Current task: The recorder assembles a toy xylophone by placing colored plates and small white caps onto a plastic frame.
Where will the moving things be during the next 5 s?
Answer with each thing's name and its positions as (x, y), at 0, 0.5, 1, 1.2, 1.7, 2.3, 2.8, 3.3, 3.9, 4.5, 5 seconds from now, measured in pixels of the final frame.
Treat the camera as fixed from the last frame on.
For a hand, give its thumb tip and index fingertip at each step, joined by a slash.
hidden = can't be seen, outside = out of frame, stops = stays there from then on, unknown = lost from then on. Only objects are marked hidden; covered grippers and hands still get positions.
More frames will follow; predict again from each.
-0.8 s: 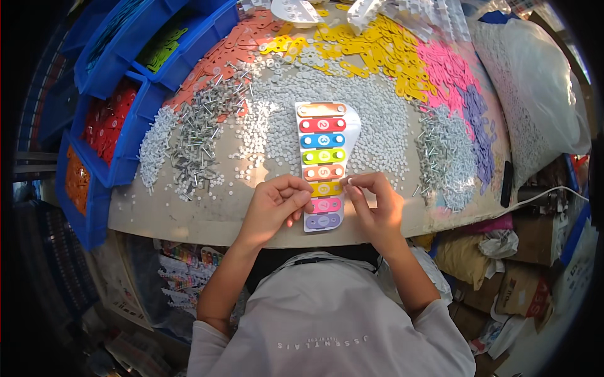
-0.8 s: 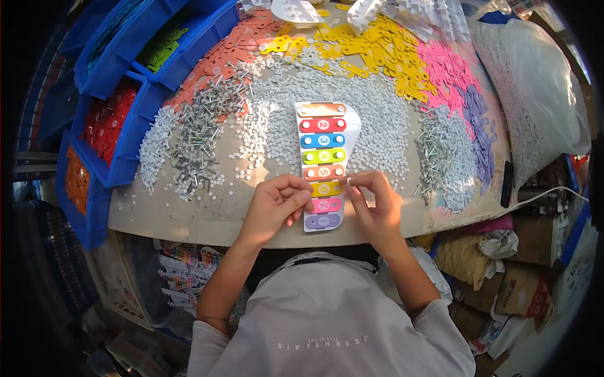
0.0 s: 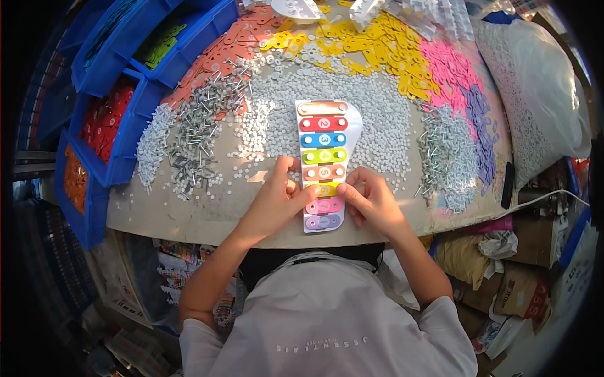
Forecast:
small white cap pin: hidden hidden hidden hidden hidden hidden hidden hidden (282, 199) (297, 195) hidden
left hand: (315, 188)/(300, 167) (317, 189)/(306, 181) (311, 190)/(305, 180) (299, 195)/(292, 178) (175, 183)/(176, 179) (158, 158)/(154, 159) (180, 176)/(178, 178) (277, 209)/(281, 213) (281, 198)/(286, 194) (291, 195)/(293, 187) (311, 208)/(306, 195)
right hand: (338, 186)/(349, 191) (333, 186)/(334, 185) (331, 185)/(336, 185) (381, 163)/(382, 161) (453, 143)/(453, 139) (452, 146)/(456, 146) (420, 169)/(426, 167) (339, 207)/(346, 204) (336, 202)/(348, 199) (332, 200)/(338, 211) (332, 199)/(336, 210)

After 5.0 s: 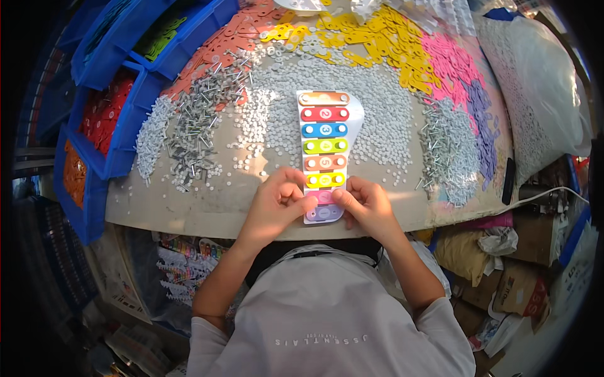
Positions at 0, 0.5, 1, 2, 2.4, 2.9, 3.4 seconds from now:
small white cap pin: hidden hidden hidden (451, 161) (348, 201) (339, 215) hidden
left hand: (312, 199)/(307, 186) (322, 196)/(315, 174) (314, 197)/(306, 172) (156, 163)/(153, 160) (147, 161)/(143, 160) (303, 228)/(306, 221) (317, 216)/(303, 187)
right hand: (333, 191)/(337, 202) (330, 195)/(334, 200) (334, 191)/(336, 200) (440, 151)/(443, 151) (347, 207)/(355, 205) (337, 222)/(343, 218) (334, 214)/(346, 204)

